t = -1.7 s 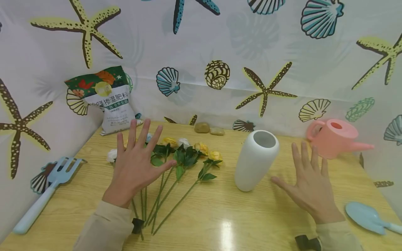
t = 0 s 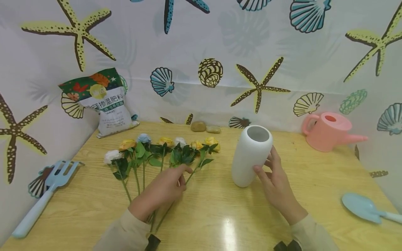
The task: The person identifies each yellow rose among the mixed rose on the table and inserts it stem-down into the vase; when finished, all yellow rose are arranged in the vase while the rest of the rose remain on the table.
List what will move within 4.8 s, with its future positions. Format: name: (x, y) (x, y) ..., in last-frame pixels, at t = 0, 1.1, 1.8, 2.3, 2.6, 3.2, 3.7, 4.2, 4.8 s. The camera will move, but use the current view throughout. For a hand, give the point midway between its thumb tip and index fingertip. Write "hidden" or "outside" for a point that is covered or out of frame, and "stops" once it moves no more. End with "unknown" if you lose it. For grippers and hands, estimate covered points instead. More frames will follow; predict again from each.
yellow rose: (202, 160) (156, 99) (203, 87) (231, 83) (241, 106) (251, 117) stops
left hand: (187, 176) (192, 117) (224, 118) (237, 121) (241, 124) (242, 128) (230, 133) (195, 151) (178, 167)

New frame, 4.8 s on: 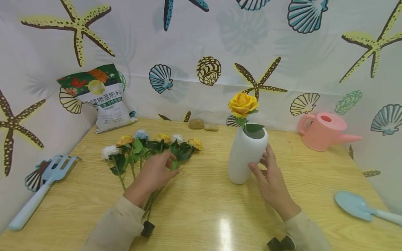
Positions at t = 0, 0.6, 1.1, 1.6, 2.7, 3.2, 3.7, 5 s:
yellow rose: (184, 153) (186, 155) (196, 128) (182, 97) (205, 95) (227, 94) (241, 97) (248, 122)
left hand: (174, 164) (171, 168) (187, 151) (200, 124) (224, 121) (233, 125) (234, 119) (167, 144)

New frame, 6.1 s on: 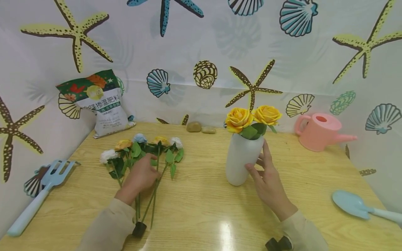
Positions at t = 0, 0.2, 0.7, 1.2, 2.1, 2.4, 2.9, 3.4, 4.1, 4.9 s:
yellow rose: (158, 153) (156, 145) (170, 100) (173, 73) (194, 72) (206, 79) (212, 86) (221, 94) (230, 105) (232, 116)
left hand: (157, 162) (157, 156) (178, 129) (198, 108) (210, 104) (217, 109) (221, 114) (227, 122) (230, 122) (229, 127)

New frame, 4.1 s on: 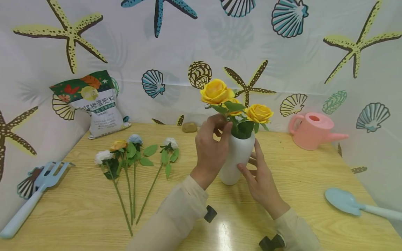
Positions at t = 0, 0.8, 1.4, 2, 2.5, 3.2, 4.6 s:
yellow rose: (222, 105) (225, 116) (223, 120) stops
yellow rose: (124, 158) (124, 158) (124, 158) (124, 158) (124, 158) (124, 158) (115, 148)
left hand: (223, 121) (223, 127) (221, 129) (183, 137) (139, 147) (128, 160) (128, 159)

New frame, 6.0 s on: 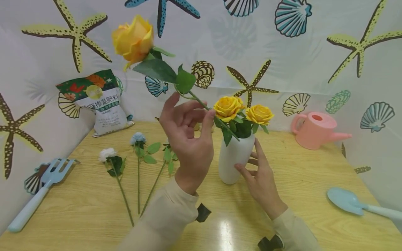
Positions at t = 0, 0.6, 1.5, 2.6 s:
yellow rose: (160, 66) (193, 86) (235, 116) (247, 129)
left hand: (191, 106) (217, 108) (236, 125) (236, 137)

